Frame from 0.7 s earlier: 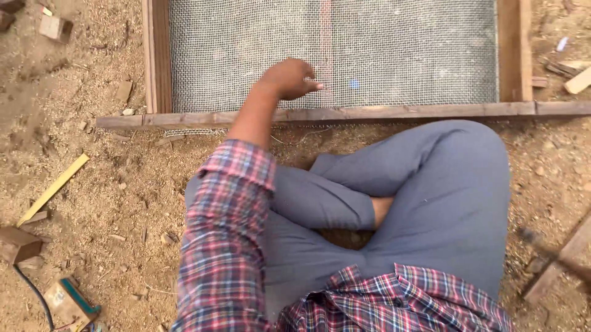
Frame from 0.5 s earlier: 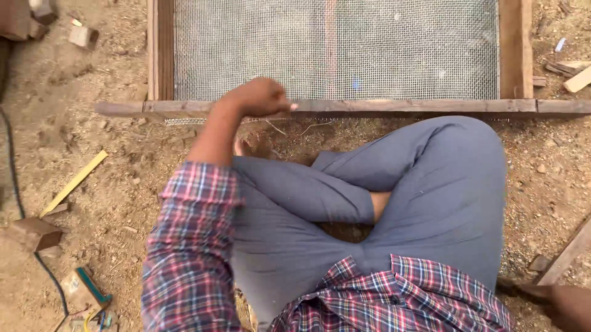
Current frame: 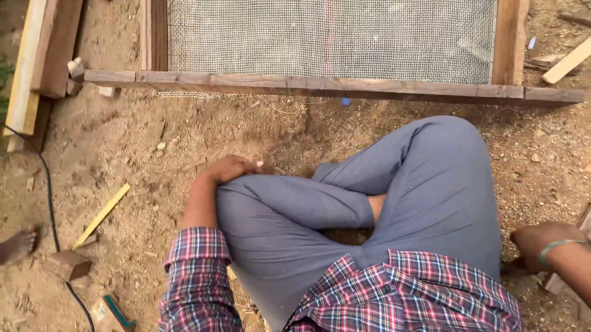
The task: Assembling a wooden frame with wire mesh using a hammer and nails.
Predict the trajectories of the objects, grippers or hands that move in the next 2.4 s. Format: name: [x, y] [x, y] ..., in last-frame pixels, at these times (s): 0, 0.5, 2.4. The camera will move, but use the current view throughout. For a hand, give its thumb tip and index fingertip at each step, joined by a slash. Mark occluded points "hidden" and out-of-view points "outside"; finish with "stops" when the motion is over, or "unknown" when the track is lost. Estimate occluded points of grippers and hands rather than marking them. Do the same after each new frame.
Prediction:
hammer with wooden handle: [517, 267] [551, 230] [508, 201]
left hand: [256, 164]/[255, 172] [258, 161]/[253, 171] [235, 175]/[239, 177]
right hand: [514, 262]/[519, 246] [510, 246]/[513, 244] [479, 223]/[483, 227]

